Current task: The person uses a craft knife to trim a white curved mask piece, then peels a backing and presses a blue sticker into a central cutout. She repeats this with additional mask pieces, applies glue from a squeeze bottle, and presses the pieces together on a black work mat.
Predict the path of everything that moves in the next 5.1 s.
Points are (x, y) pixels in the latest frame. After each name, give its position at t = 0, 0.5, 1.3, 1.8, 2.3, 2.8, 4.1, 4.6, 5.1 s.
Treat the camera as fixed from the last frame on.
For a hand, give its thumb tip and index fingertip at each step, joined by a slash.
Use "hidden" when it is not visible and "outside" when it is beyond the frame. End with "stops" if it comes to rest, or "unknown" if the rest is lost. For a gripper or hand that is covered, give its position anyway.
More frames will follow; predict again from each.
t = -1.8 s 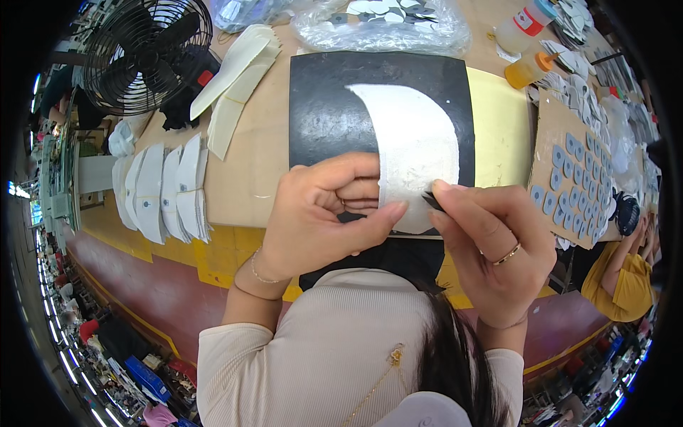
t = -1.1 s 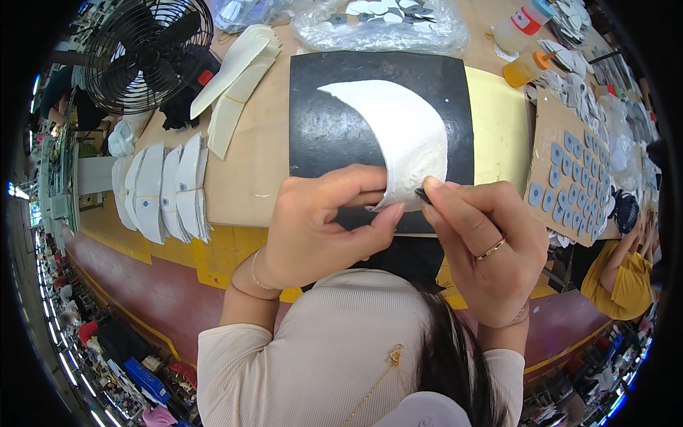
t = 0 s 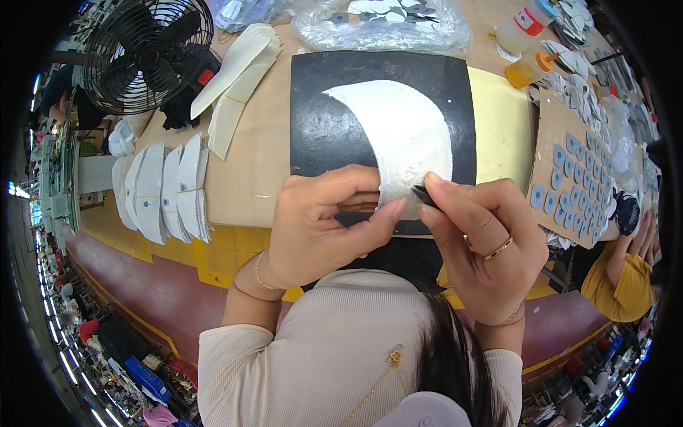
white curved fabric piece with blue patch: (411, 141) (413, 141) (416, 215) (418, 214) (417, 209) (418, 203) (420, 197) (410, 194) (411, 199)
small black thread snips: (424, 196) (426, 193) (433, 214) (436, 216) (430, 205) (431, 205) (430, 195) (428, 194) (433, 198)
left hand: (399, 210)/(397, 184) (401, 211)/(401, 188) (395, 227)/(415, 206) (395, 231)/(413, 212) (400, 223)/(407, 208) (395, 222)/(406, 205) (399, 218)/(419, 194) (407, 214)/(411, 188) (406, 221)/(412, 192)
right hand: (426, 211)/(432, 176) (438, 207)/(435, 179) (441, 229)/(434, 200) (441, 233)/(435, 201) (449, 223)/(437, 194) (446, 222)/(439, 194) (450, 225)/(443, 186) (445, 215)/(437, 182) (444, 210)/(441, 184)

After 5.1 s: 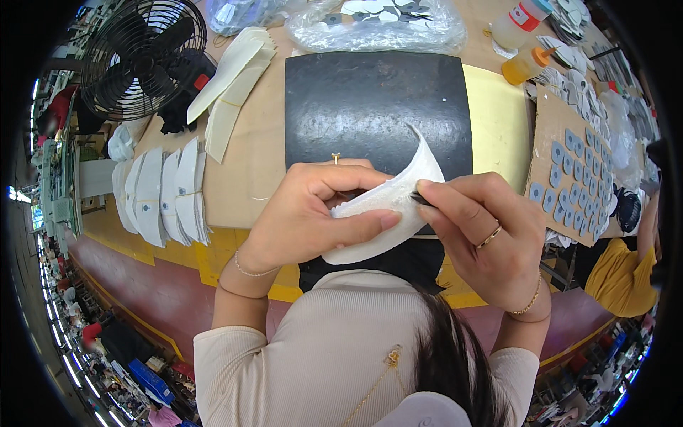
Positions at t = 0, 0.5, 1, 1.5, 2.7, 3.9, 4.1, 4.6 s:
white curved fabric piece with blue patch: (399, 201) (399, 197) (392, 192) (396, 166) (376, 136) (357, 161) (357, 168) (354, 143)
small black thread snips: (422, 200) (417, 193) (470, 222) (465, 204) (491, 198) (420, 209) (418, 207) (434, 200)
left hand: (394, 223)/(401, 193) (394, 225)/(396, 199) (375, 198)/(365, 125) (377, 194)/(388, 151) (359, 164)/(374, 175) (371, 209)/(385, 174) (383, 218)/(389, 178) (358, 186)/(388, 171)
right hand: (433, 211)/(429, 185) (436, 215)/(425, 181) (409, 238)/(436, 169) (423, 193)/(424, 208) (427, 202)/(476, 168) (408, 217)/(404, 169) (408, 218)/(400, 170) (407, 204)/(401, 166)

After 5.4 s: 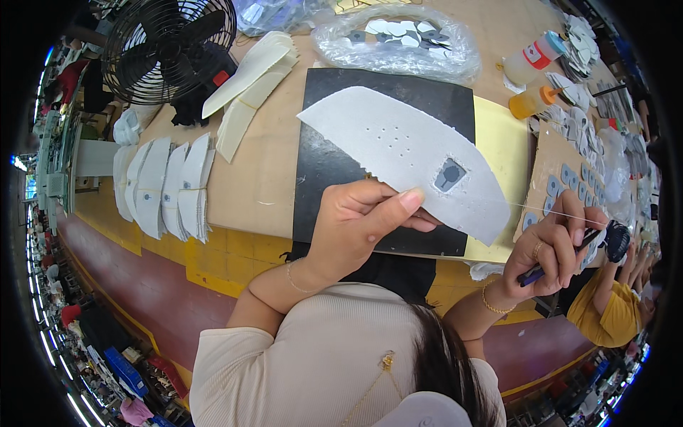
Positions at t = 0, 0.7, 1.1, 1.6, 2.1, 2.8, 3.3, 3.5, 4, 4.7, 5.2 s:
white curved fabric piece with blue patch: (414, 153) (383, 146) (389, 153) (381, 162) (385, 157) (385, 159) (386, 173) (385, 172) (383, 151) (387, 164) (385, 165)
small black thread snips: (555, 259) (560, 249) (526, 214) (450, 222) (478, 235) (480, 247) (466, 222) (460, 223) (533, 248) (500, 218) (484, 224)
left hand: (410, 195)/(428, 192) (375, 182)/(388, 169) (390, 197)/(397, 178) (391, 210)/(399, 194) (391, 206)/(402, 190) (391, 205)/(401, 197) (389, 220)/(395, 228) (387, 215)/(401, 217) (351, 178)/(385, 183) (383, 205)/(399, 197) (387, 211)/(401, 195)
right hand: (584, 248)/(600, 211) (572, 234)/(590, 200) (480, 185)/(500, 180) (403, 201)/(419, 195) (411, 227)/(440, 205) (406, 253)/(445, 223) (392, 224)/(432, 205) (398, 214)/(430, 205) (499, 232)/(511, 236) (450, 196)/(467, 201) (416, 212)/(448, 190)

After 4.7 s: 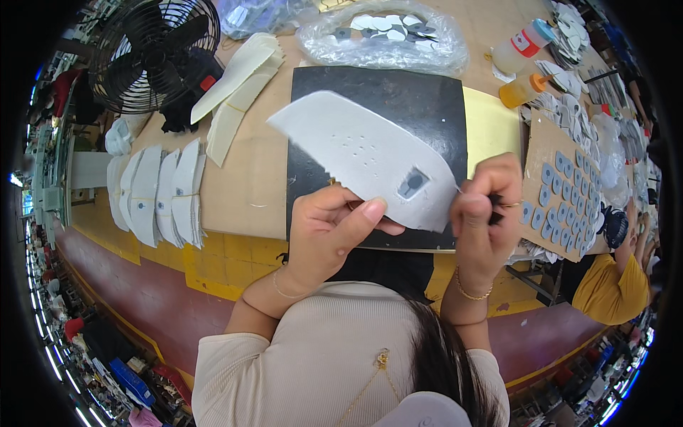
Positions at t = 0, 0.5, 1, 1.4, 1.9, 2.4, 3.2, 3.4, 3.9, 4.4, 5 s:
white curved fabric piece with blue patch: (376, 160) (374, 160) (371, 159) (376, 167) (380, 175) (383, 173) (384, 175) (383, 184) (389, 174) stops
small black thread snips: (494, 209) (477, 216) (501, 222) (497, 201) (481, 206) (500, 224) (487, 220) (481, 216) (505, 237) (500, 227) (498, 243)
left hand: (373, 202)/(389, 192) (377, 208)/(392, 190) (376, 205)/(391, 188) (381, 213)/(395, 200) (393, 219)/(395, 203) (391, 217)/(392, 211) (394, 225)/(397, 208) (395, 229)/(400, 207) (395, 227)/(395, 216) (396, 232)/(400, 213) (402, 228)/(402, 213)
right hand: (442, 189)/(459, 194) (408, 207)/(439, 184) (449, 200)/(470, 196) (448, 184)/(465, 181) (408, 191)/(439, 173) (435, 211)/(462, 200) (421, 206)/(442, 191) (418, 196)/(439, 184) (460, 217)/(474, 220) (434, 219)/(456, 206) (439, 227)/(465, 227)

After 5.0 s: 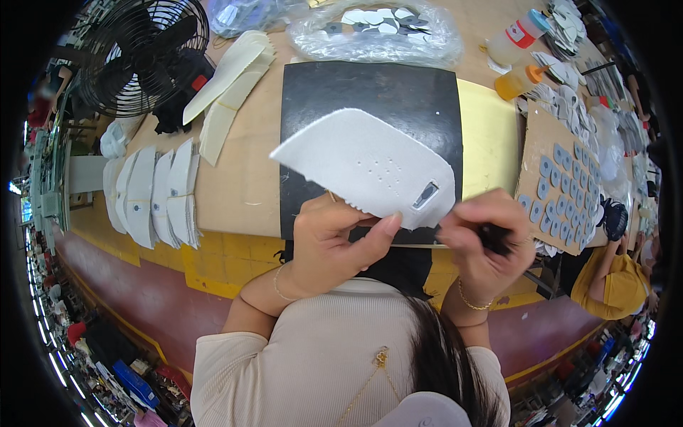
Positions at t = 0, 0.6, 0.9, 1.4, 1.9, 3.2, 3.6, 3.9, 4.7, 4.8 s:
white curved fabric piece with blue patch: (382, 171) (383, 161) (372, 164) (413, 238) (370, 156) (361, 160) (388, 206) (368, 142) (368, 152) (366, 152)
small black thread snips: (494, 238) (513, 231) (473, 228) (463, 231) (481, 231) (447, 235) (431, 227) (477, 243) (467, 180) (467, 180)
left hand: (395, 224)/(395, 208) (388, 211)/(395, 201) (387, 214)/(389, 186) (401, 232)/(406, 205) (373, 201)/(378, 180) (377, 207)/(384, 187) (389, 209)/(396, 181) (367, 187)/(382, 182) (365, 189)/(376, 166) (364, 191)/(372, 167)
right hand: (433, 223)/(459, 222) (472, 211)/(494, 206) (430, 193)/(439, 181) (427, 195)/(436, 182) (432, 210)/(446, 205) (409, 199)/(417, 184) (406, 204)/(412, 189) (433, 224)/(446, 215) (482, 161)/(485, 160) (495, 161)/(478, 181)

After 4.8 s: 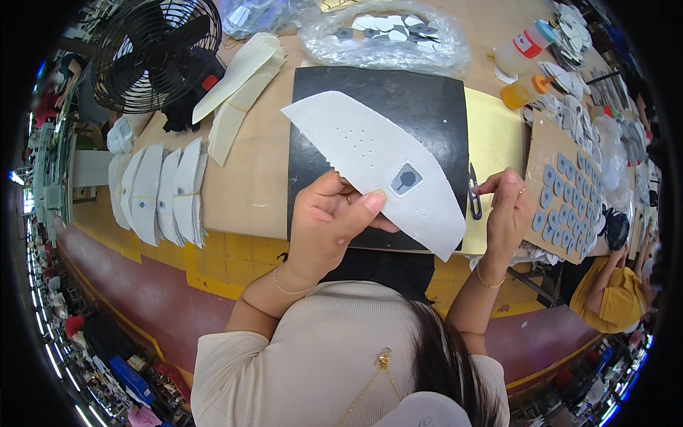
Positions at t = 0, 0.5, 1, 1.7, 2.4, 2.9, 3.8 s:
white curved fabric piece with blue patch: (377, 158) (381, 167) (423, 206) (405, 199) (400, 201) (378, 173) (403, 182)
left hand: (374, 196)/(382, 173) (370, 195)/(380, 175) (382, 227)/(362, 208) (351, 184)/(364, 156) (344, 197)/(352, 164) (349, 186)/(342, 147) (379, 207)/(408, 176)
right hand: (500, 170)/(483, 189) (442, 216)/(437, 217) (453, 219)/(450, 225) (478, 256)/(470, 249) (476, 254)/(465, 247) (430, 213)/(430, 186) (412, 220)/(412, 206)

